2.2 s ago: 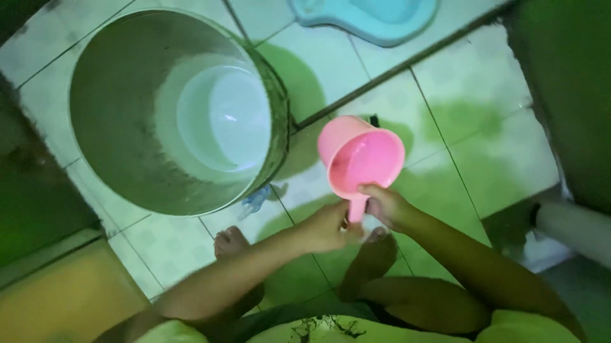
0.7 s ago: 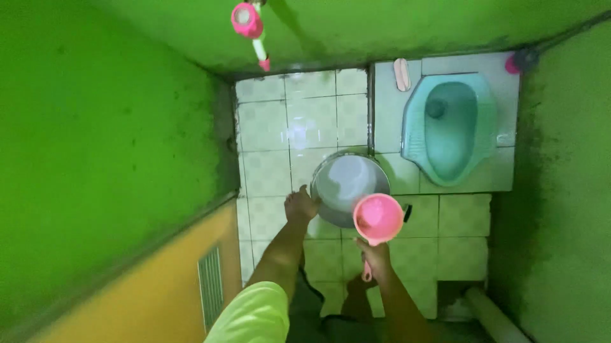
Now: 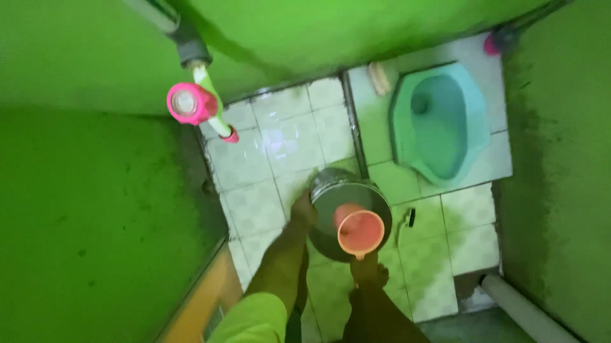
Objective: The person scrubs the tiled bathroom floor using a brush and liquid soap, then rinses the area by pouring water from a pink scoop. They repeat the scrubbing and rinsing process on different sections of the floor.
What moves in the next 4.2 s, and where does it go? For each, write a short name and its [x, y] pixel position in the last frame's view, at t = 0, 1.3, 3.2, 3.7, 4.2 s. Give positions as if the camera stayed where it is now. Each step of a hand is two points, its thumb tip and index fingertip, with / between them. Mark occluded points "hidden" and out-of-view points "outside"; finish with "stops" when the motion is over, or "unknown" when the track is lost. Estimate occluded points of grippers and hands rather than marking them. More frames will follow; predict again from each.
pink water scoop: [360, 232] [295, 203] [282, 171] [273, 210] [388, 291]
large grey bucket: [347, 212] [284, 174] stops
pink tap knob: [190, 103] [218, 106] [202, 116] stops
left hand: [313, 203]/[313, 195] [224, 126]/[215, 91] [236, 109]/[191, 106] [262, 220]/[226, 195] [387, 310]/[378, 273]
right hand: [356, 247]/[358, 252] [293, 235]/[295, 237] [288, 177]/[293, 166] [301, 255]/[305, 245] [385, 301]/[393, 297]

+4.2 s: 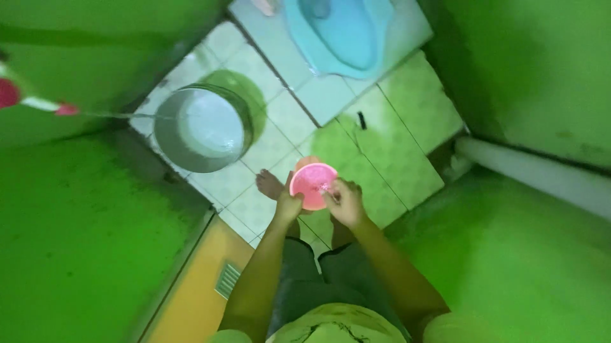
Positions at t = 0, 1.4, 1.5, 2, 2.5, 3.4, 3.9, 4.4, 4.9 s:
pink water scoop: [313, 185] [388, 190] [383, 186] [375, 187] [389, 182] [400, 177] [403, 163] [412, 153] [411, 156]
left hand: [306, 197]/[294, 173] [379, 196]/[374, 180] [376, 192]/[370, 179] [374, 186]/[368, 171] [385, 186]/[380, 167] [398, 186]/[391, 169] [395, 170]/[389, 158] [400, 164]/[392, 151] [405, 164]/[394, 147]
right hand: [320, 195]/[328, 190] [392, 176]/[384, 174] [402, 173]/[388, 171] [395, 162]/[382, 159] [413, 160]/[401, 156] [404, 165]/[399, 162] [402, 159]/[398, 160] [419, 149]/[409, 151] [416, 153]/[413, 152]

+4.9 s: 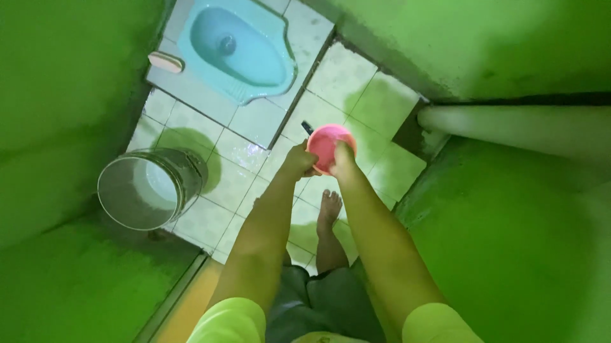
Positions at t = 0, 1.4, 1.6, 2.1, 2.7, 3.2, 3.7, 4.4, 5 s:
pink water scoop: [330, 150] [342, 103] [351, 117] [352, 129] [359, 106] [403, 54] [384, 155] [277, 195] [140, 266]
left hand: [316, 161]/[309, 146] [303, 157]/[301, 160] [301, 159]/[301, 162] [312, 165]/[312, 168] [322, 165]/[322, 167] [323, 166]/[325, 165] [313, 194]/[317, 190] [260, 225]/[268, 226] [140, 295]/[156, 296]
right hand: [335, 145]/[339, 143] [336, 126]/[336, 130] [346, 141]/[346, 142] [342, 153]/[343, 151] [348, 145]/[351, 136] [375, 105]/[390, 84] [362, 193]/[368, 183] [287, 232]/[295, 220] [189, 275]/[191, 279]

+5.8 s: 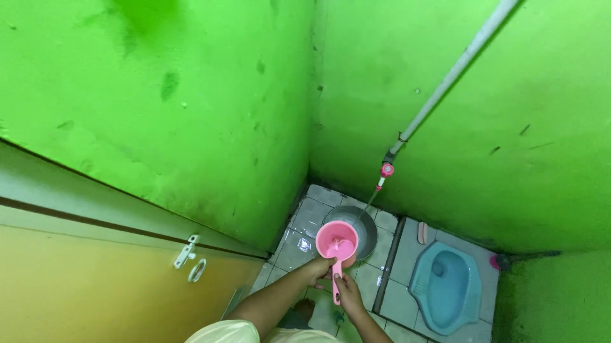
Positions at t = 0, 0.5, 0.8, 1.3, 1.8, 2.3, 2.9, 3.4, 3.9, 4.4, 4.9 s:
pink water scoop: [337, 243] [338, 237] [335, 237] [330, 234] [340, 241] [348, 267] [374, 289] [364, 243] [352, 240] [356, 246] [356, 246]
left hand: [336, 260]/[339, 267] [333, 252]/[334, 256] [327, 248]/[328, 256] [326, 244]/[326, 246] [341, 254]/[341, 259] [358, 281]/[353, 292] [382, 311]/[378, 320] [343, 303]/[341, 306] [318, 287]/[314, 290] [353, 307]/[355, 296] outside/[369, 341]
right hand: [336, 275]/[331, 276] [331, 270]/[328, 278] [323, 271]/[318, 274] [324, 267]/[320, 271] [346, 280]/[342, 287] [361, 307]/[361, 307] [383, 328]/[382, 319] [371, 261]/[371, 258] [358, 248]/[360, 249] [364, 310]/[374, 312] outside

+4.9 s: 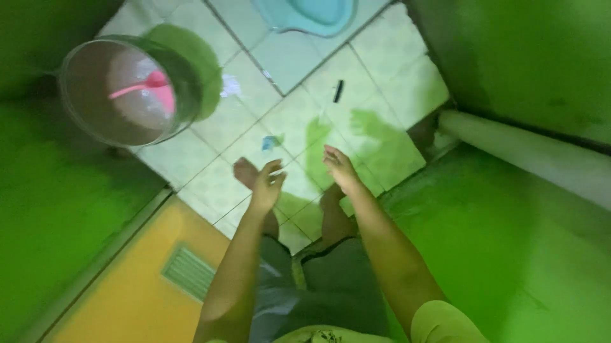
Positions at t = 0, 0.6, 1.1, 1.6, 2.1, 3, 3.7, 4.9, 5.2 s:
white handled brush with black bristles: [334, 98] [334, 98] [332, 99] [337, 94] [374, 97] [378, 93] [379, 98] stops
blue liquid soap spray bottle: [268, 144] [268, 144] [263, 154] [271, 148] [334, 135] [313, 141] [319, 143] [316, 144] [316, 151]
left hand: [284, 175]/[280, 160] [252, 161]/[255, 147] [255, 160]/[270, 148] [266, 157]/[278, 145] [344, 144]/[343, 119] [322, 152]/[324, 130] [323, 155]/[329, 135] [324, 155]/[327, 136] [320, 162]/[326, 145]
right hand: [324, 159]/[326, 146] [321, 150]/[318, 141] [321, 127]/[319, 120] [333, 118]/[333, 115] [372, 115]/[379, 105] [374, 111]/[377, 107] [376, 113]/[380, 111] stops

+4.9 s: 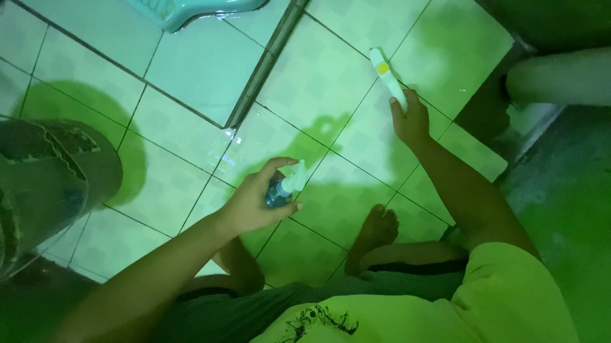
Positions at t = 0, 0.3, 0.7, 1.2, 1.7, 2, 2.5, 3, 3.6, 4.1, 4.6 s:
white handled brush with black bristles: [388, 77] [382, 80] [435, 58] [320, 128] [350, 72] [304, 124] [326, 83] [351, 57] [301, 130] [374, 60] [322, 119]
blue liquid soap spray bottle: [283, 188] [286, 201] [273, 186] [278, 187] [275, 182] [272, 179] [258, 186] [257, 183] [253, 185] [255, 189] [258, 187]
left hand: [298, 207]/[295, 167] [295, 222]/[299, 185] [288, 207]/[285, 168] [293, 206]/[292, 168] [290, 204]/[286, 167] [293, 201]/[282, 160] [279, 179]/[273, 151] [281, 185]/[256, 147] [273, 180]/[261, 158] [281, 189]/[264, 158] [282, 188]/[266, 155]
right hand: [392, 99]/[398, 96] [391, 100]/[396, 98] [429, 83]/[434, 83] [340, 139]/[339, 130] [359, 94]/[362, 91] [326, 133]/[326, 125] [336, 106]/[341, 97] [363, 73]/[368, 69] [317, 139]/[323, 130] [377, 78]/[384, 80] [334, 123]/[340, 116]

